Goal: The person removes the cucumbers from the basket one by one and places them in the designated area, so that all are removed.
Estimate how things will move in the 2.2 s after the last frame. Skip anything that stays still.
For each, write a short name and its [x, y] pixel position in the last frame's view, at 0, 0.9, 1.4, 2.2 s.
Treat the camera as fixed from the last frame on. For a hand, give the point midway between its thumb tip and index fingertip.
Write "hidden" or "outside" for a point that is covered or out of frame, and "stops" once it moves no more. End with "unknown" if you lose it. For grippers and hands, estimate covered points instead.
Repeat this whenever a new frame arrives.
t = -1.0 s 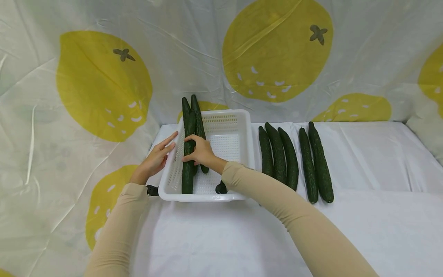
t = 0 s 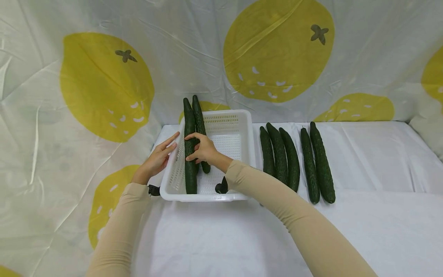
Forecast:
thick dark green cucumber: [190, 153] [195, 148] [203, 137] [220, 129]
right hand: [180, 149] [186, 139] [194, 128] [212, 119]

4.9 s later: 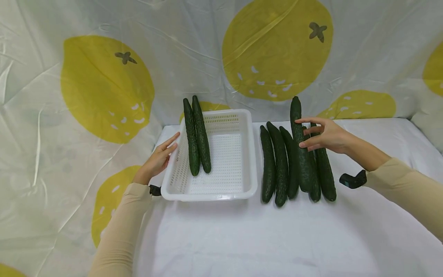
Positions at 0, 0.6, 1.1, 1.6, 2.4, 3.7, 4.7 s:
thick dark green cucumber: [300, 145] [322, 148] [337, 151] [343, 154] [344, 160] [340, 162] [339, 172]
right hand: [295, 132] [316, 134] [328, 136] [335, 138] [335, 146] [331, 150] [331, 129]

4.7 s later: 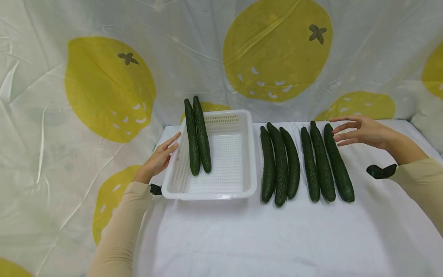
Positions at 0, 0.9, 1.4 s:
right hand: [330, 129] [287, 114] [254, 108]

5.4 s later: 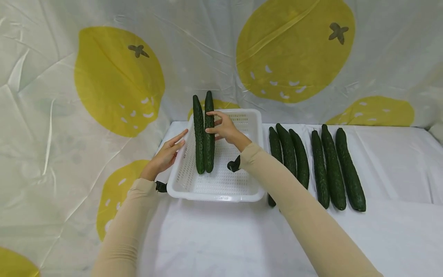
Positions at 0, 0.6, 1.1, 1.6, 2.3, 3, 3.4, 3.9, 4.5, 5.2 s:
bumpy dark green cucumber: [209, 132] [211, 128] [217, 127] [232, 128] [259, 135] [279, 141] [287, 146] [300, 149] [313, 153] [332, 156]
right hand: [201, 121] [203, 116] [208, 113] [225, 112] [254, 117] [276, 123] [284, 126] [296, 130] [308, 134] [328, 137]

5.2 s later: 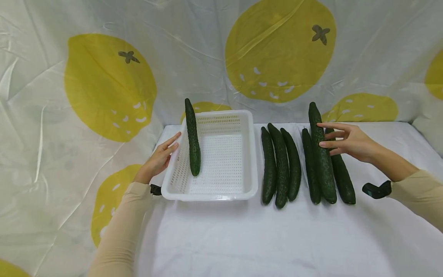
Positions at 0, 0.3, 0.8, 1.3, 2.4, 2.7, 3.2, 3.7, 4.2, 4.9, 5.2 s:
bumpy dark green cucumber: [321, 152] [330, 151] [348, 153] [355, 156] [355, 163] stops
right hand: [317, 133] [326, 134] [342, 136] [351, 140] [349, 148] [348, 149] [346, 150] [350, 150] [351, 138] [312, 124] [295, 121]

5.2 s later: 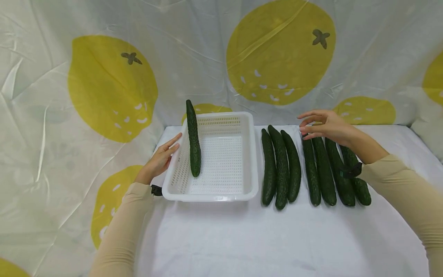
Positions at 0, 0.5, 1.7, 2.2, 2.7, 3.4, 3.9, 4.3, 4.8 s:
right hand: [296, 123] [275, 123] [223, 120] [204, 124] [190, 129] [187, 132] stops

